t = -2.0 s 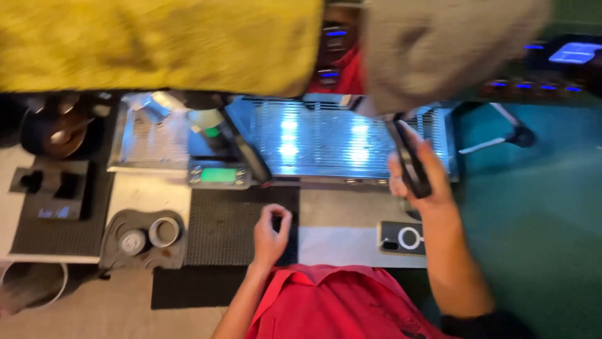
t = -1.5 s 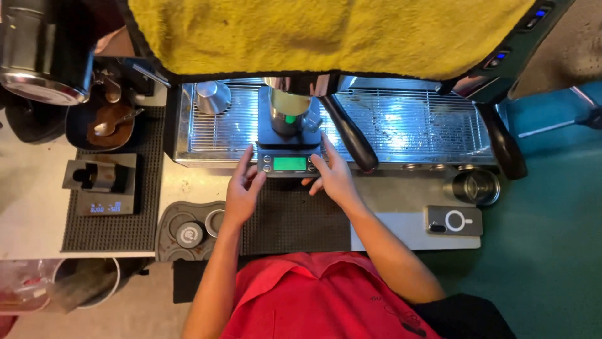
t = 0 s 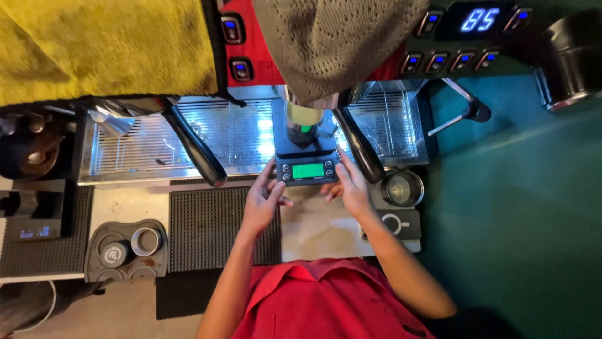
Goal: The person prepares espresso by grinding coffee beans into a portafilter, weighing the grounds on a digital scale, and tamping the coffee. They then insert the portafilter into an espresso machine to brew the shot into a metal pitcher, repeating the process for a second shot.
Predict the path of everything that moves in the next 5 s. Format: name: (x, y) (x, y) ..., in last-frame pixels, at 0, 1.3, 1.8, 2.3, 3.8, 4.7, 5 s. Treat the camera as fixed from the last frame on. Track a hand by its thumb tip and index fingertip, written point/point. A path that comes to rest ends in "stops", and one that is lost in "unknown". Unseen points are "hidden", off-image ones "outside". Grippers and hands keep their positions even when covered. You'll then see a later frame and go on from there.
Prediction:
black-handled portafilter: (182, 130) (182, 130) (186, 131) (108, 118) (26, 298) (36, 300) (7, 310)
brown stained cloth: (19, 306) (19, 306) (19, 306) (19, 306) (19, 306) outside outside
left hand: (281, 184)/(272, 160) (286, 218)/(283, 210) (232, 231)/(234, 225) (172, 240)/(178, 236) outside/(50, 323) outside outside
right hand: (339, 165)/(341, 148) (329, 217)/(322, 220) (191, 137)/(184, 147) (92, 117)/(101, 115) (55, 307)/(51, 307) (50, 312)/(50, 297) (28, 325)/(26, 321)

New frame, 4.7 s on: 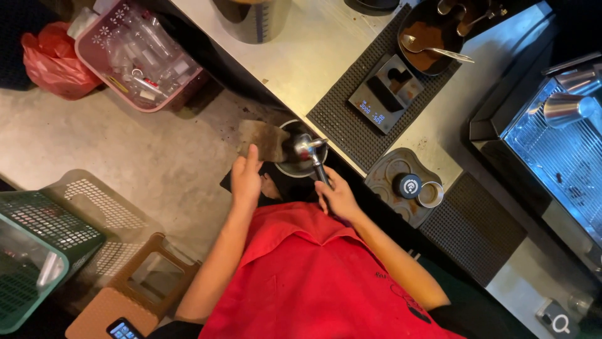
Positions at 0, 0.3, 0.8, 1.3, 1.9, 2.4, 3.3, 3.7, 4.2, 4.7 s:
black-handled portafilter: (317, 165) (323, 167) (336, 168) (333, 171) (328, 168) (320, 160) (407, 223) (448, 249) (432, 159) (419, 88)
brown stained cloth: (262, 140) (307, 143) (302, 147) (303, 157) (305, 152) (277, 142) (286, 143) stops
metal dosing ring: (430, 194) (430, 194) (430, 194) (430, 194) (430, 194) (430, 194) (430, 194) (450, 205) (421, 137) (401, 68)
left hand: (253, 146)/(259, 166) (309, 161)/(306, 139) (304, 166)/(309, 163) (299, 182)/(308, 169) (306, 179)/(312, 157) (276, 150)/(267, 167) (398, 190)/(418, 174) (452, 219)/(474, 202) (418, 145)/(427, 93) (372, 94)/(402, 38)
right hand: (318, 182)/(315, 166) (325, 190)/(316, 181) (345, 187)/(335, 182) (337, 189)/(330, 185) (325, 190)/(320, 184) (323, 184)/(326, 155) (397, 228)/(400, 224) (442, 257)/(444, 253) (425, 163)/(429, 153) (412, 90)/(426, 85)

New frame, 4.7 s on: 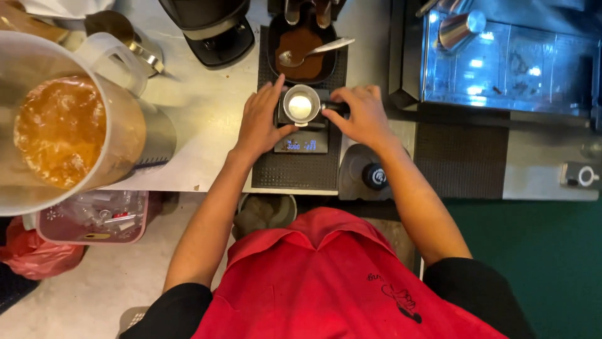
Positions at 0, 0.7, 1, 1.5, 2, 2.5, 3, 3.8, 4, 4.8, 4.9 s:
metal spoon: (316, 51) (316, 51) (315, 52) (325, 41) (333, 52) (335, 53) (336, 101) (329, 47) (333, 49) (344, 84) (337, 102)
left hand: (295, 133)/(283, 76) (262, 129)/(247, 108) stops
right hand: (324, 113)/(333, 99) (353, 35)/(368, 18) (326, 46)/(320, 40) (339, 44)/(329, 34) (350, 46)/(342, 42) (348, 47)/(341, 43) (349, 96)/(343, 90) (350, 47)/(341, 40) (352, 46)/(344, 43) (374, 75)/(365, 68) (361, 97)/(350, 92)

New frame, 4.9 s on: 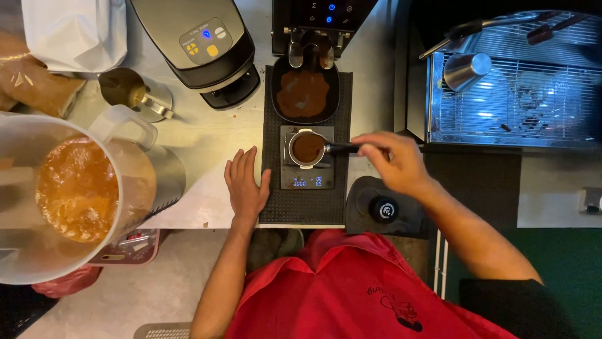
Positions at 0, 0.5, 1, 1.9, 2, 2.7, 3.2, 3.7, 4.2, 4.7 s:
metal spoon: (340, 145) (338, 84) (338, 97) (341, 91) (339, 99) (351, 135) (337, 98) (332, 83) (318, 83) (343, 126)
right hand: (363, 145)/(353, 141) (354, 89)/(345, 82) (357, 94)/(348, 91) (359, 91)/(350, 87) (356, 94)/(347, 93) (379, 137)/(369, 131) (356, 94)/(349, 91) (349, 85)/(349, 77) (323, 90)/(314, 84) (359, 117)/(349, 120)

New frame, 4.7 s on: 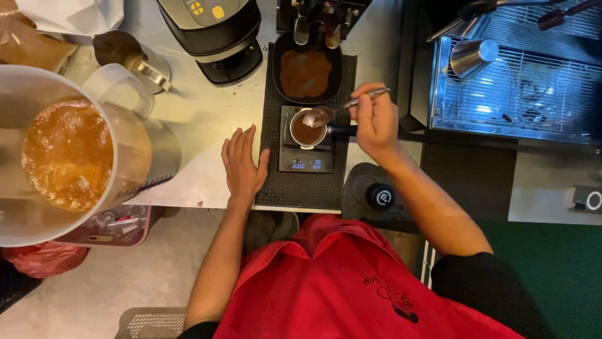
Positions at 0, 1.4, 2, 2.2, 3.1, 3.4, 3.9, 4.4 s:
black-handled portafilter: (338, 130) (402, 237) (385, 238) (387, 232) (388, 230) (392, 230) (399, 235) (401, 238)
metal dosing ring: (308, 128) (404, 214) (405, 224) (412, 190) (401, 177) stops
round black coffee distributor: (381, 197) (381, 197) (381, 197) (387, 203) (409, 227) (397, 219) (402, 221) (384, 204)
metal spoon: (346, 105) (325, 75) stops
left hand: (269, 148)/(254, 127) (314, 188)/(306, 166) (408, 250)/(423, 214) (424, 213)/(427, 179) (406, 245)/(417, 217) (402, 238)/(410, 213) (407, 245)/(417, 227) (423, 231)/(427, 201)
right hand: (364, 94)/(353, 97) (403, 248)/(394, 263) (390, 240)/(389, 251) (392, 240)/(391, 252) (396, 239)/(394, 250) (400, 241)/(398, 251) (405, 245)/(403, 258) (412, 253)/(412, 260)

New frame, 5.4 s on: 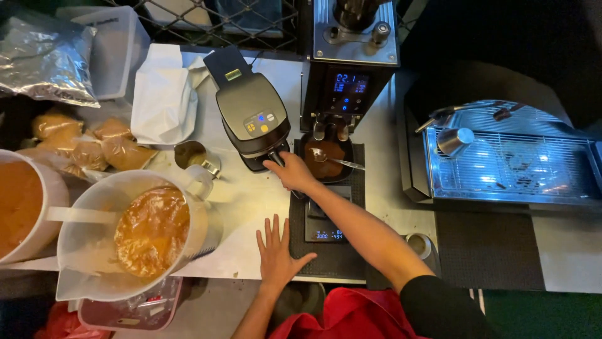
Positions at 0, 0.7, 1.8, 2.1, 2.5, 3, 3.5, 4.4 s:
black-handled portafilter: (277, 158) (276, 161) (550, 157) (566, 148) outside outside stops
left hand: (317, 255)/(286, 218) (317, 254)/(287, 217) (428, 243)/(427, 239) (473, 260)/(473, 257) (489, 254)/(489, 251) (486, 257)/(483, 249) (526, 255)/(523, 237) (557, 248)/(540, 225)
right hand: (265, 162)/(280, 151) (262, 165)/(279, 154) (544, 161)/(534, 152) (570, 144)/(557, 135) outside (552, 244)/(534, 232) (558, 254)/(553, 250) (579, 242)/(569, 239)

